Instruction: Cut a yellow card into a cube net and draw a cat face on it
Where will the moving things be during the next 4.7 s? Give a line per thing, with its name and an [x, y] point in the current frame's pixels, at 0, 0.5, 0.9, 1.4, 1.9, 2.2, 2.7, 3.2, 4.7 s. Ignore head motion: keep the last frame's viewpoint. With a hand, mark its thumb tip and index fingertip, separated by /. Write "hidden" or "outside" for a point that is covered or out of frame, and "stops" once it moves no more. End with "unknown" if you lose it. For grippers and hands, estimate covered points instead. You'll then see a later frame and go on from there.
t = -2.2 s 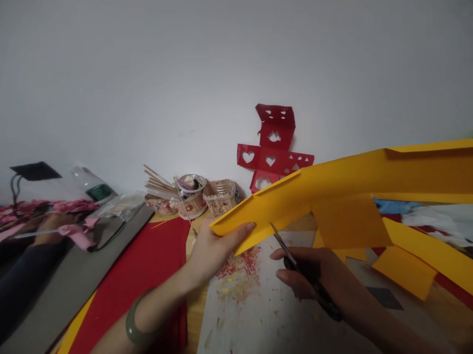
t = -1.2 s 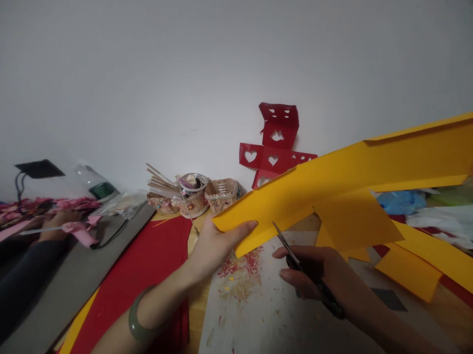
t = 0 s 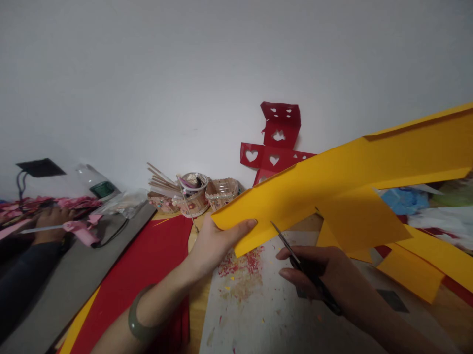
yellow card cube net with folded tabs: [338, 178] [334, 177] [335, 173] [327, 166] [324, 161] [322, 159] [322, 159] [330, 172] [274, 151]
black-handled scissors: [298, 263] [298, 262] [299, 264] [299, 264] [298, 261] [297, 260] [323, 246] [329, 245] [280, 283]
left hand: [257, 218]/[252, 195] [257, 218]/[248, 190] [257, 217]/[257, 205] [259, 223]/[264, 229] [258, 224]/[264, 227] [258, 222]/[262, 224] [257, 223]/[261, 221] [274, 238]/[278, 233] [233, 206]/[240, 201]
right hand: [276, 266]/[278, 265] [277, 268]/[278, 264] [276, 270]/[273, 265] [276, 266]/[268, 265] [276, 266]/[270, 263] [276, 265]/[269, 261] [288, 243]/[291, 237] [296, 237]/[300, 233] [263, 305]/[271, 304]

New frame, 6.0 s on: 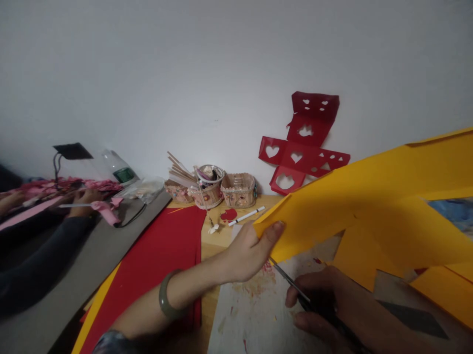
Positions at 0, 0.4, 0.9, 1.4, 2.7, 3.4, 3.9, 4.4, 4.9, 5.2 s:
yellow card cube net with folded tabs: [377, 195] [371, 193] [371, 201] [333, 152] [382, 188] [351, 238] [347, 232] stops
black-handled scissors: [305, 298] [305, 298] [303, 299] [309, 276] [322, 281] [308, 278] [305, 278] stops
left hand: [280, 220]/[292, 222] [281, 218]/[298, 225] [281, 218]/[299, 221] [267, 207]/[282, 206] [257, 198]/[258, 206] [253, 190]/[256, 191] [253, 190]/[257, 191] stops
right hand: [284, 317]/[292, 316] [286, 316]/[300, 326] [289, 316]/[298, 325] [291, 292]/[291, 284] [301, 296]/[297, 290] [293, 297]/[299, 293] [293, 299]/[301, 302] [294, 290]/[285, 280] [292, 292]/[283, 279] [292, 295]/[281, 279]

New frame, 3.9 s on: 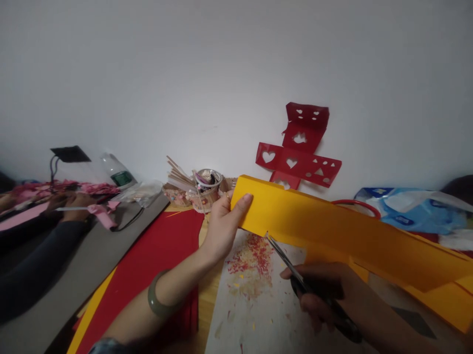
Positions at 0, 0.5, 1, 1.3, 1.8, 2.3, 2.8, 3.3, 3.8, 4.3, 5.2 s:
yellow card cube net with folded tabs: [336, 233] [337, 232] [337, 232] [336, 231] [336, 231] [335, 230] [335, 229] [333, 222] [320, 188] [339, 179] [325, 194]
black-handled scissors: [299, 278] [300, 277] [300, 276] [299, 275] [299, 275] [299, 274] [300, 274] [297, 279] [311, 256] [319, 252] [307, 266]
left hand: [250, 194]/[254, 194] [251, 193]/[256, 192] [252, 193]/[257, 192] [251, 194]/[256, 192] [251, 194]/[256, 193] [250, 194]/[257, 192] [249, 194]/[256, 190] [246, 192]/[252, 191] [238, 186]/[241, 182] [247, 190]/[247, 184] [244, 191]/[245, 185]
right hand: [288, 299]/[295, 302] [288, 290]/[280, 281] [287, 292]/[279, 280] [286, 295]/[276, 280] [288, 289]/[279, 280] [286, 290]/[279, 279] [289, 295]/[282, 280] [287, 310]/[282, 290] [295, 262]/[286, 250] [298, 251]/[297, 241] [315, 271]/[316, 269]

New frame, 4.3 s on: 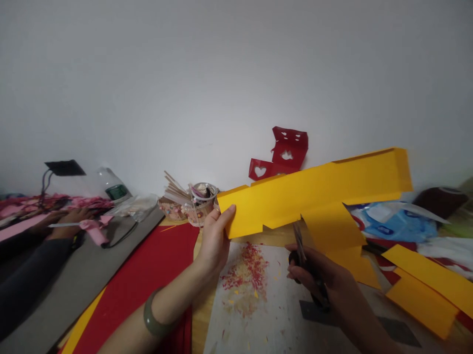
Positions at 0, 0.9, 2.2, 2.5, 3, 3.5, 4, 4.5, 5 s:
yellow card cube net with folded tabs: [316, 195] [308, 207] [291, 199] [289, 193] [294, 196] [328, 326] [269, 322] [276, 310] [281, 299]
black-handled scissors: [303, 262] [298, 277] [294, 266] [293, 260] [293, 260] [293, 260] [292, 256] [310, 243] [313, 240]
small yellow card offcut: [362, 269] [362, 269] [362, 269] [362, 269] [362, 269] [362, 269] [362, 269] [360, 255] [353, 258]
left hand: [238, 205]/[239, 198] [237, 205]/[238, 199] [223, 199]/[223, 194] [217, 198]/[220, 192] [218, 197]/[221, 194] [234, 286]/[239, 268] outside/[313, 351] unknown
right hand: [287, 262]/[286, 253] [307, 283]/[307, 281] [286, 264]/[282, 249] outside/[221, 318] [303, 240]/[296, 231] [339, 289]/[327, 275] [283, 266]/[283, 264] [314, 262]/[302, 246] [334, 326]/[327, 281]

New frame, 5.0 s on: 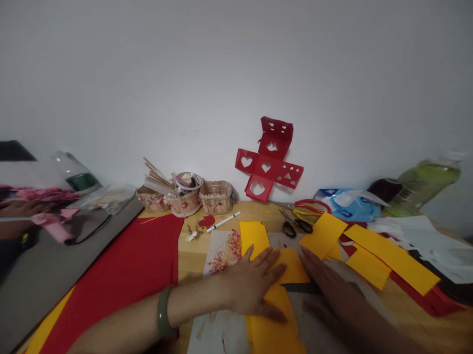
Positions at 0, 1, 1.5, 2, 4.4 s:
yellow card cube net with folded tabs: [265, 275] [267, 284] [285, 303] [291, 299] [285, 304]
dark metal ruler: [318, 289] [344, 288] [353, 281] [362, 274] [362, 274]
white pen: [223, 221] [223, 221] [223, 221] [223, 221] [341, 311]
plain yellow card net piece: [384, 258] [390, 257] [388, 248] stops
left hand: [291, 320]/[286, 264] [282, 309]/[276, 259] [306, 353]/[292, 283] [299, 310]/[292, 270] [256, 299]/[262, 290]
right hand: [306, 292]/[302, 257] [356, 292]/[352, 281] unknown

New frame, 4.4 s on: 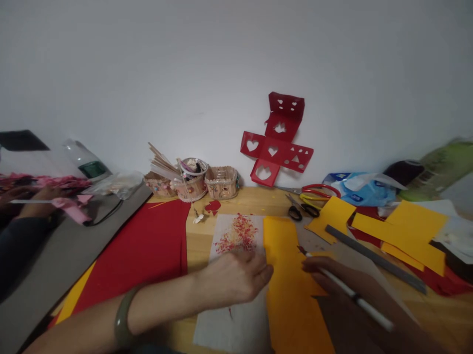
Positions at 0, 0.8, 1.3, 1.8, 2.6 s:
yellow card cube net with folded tabs: [290, 280] [313, 314] [303, 313] [295, 302] [311, 280]
white pen: [346, 289] [324, 238] [314, 242] [306, 269] [316, 228]
left hand: [261, 275]/[268, 267] [280, 317]/[281, 295] [275, 322]/[283, 320] [272, 319]/[278, 311] [278, 269]/[278, 259]
right hand: [329, 287]/[312, 262] [308, 234]/[296, 234] [295, 236]/[285, 234] [282, 255]/[264, 249] [277, 213]/[279, 228]

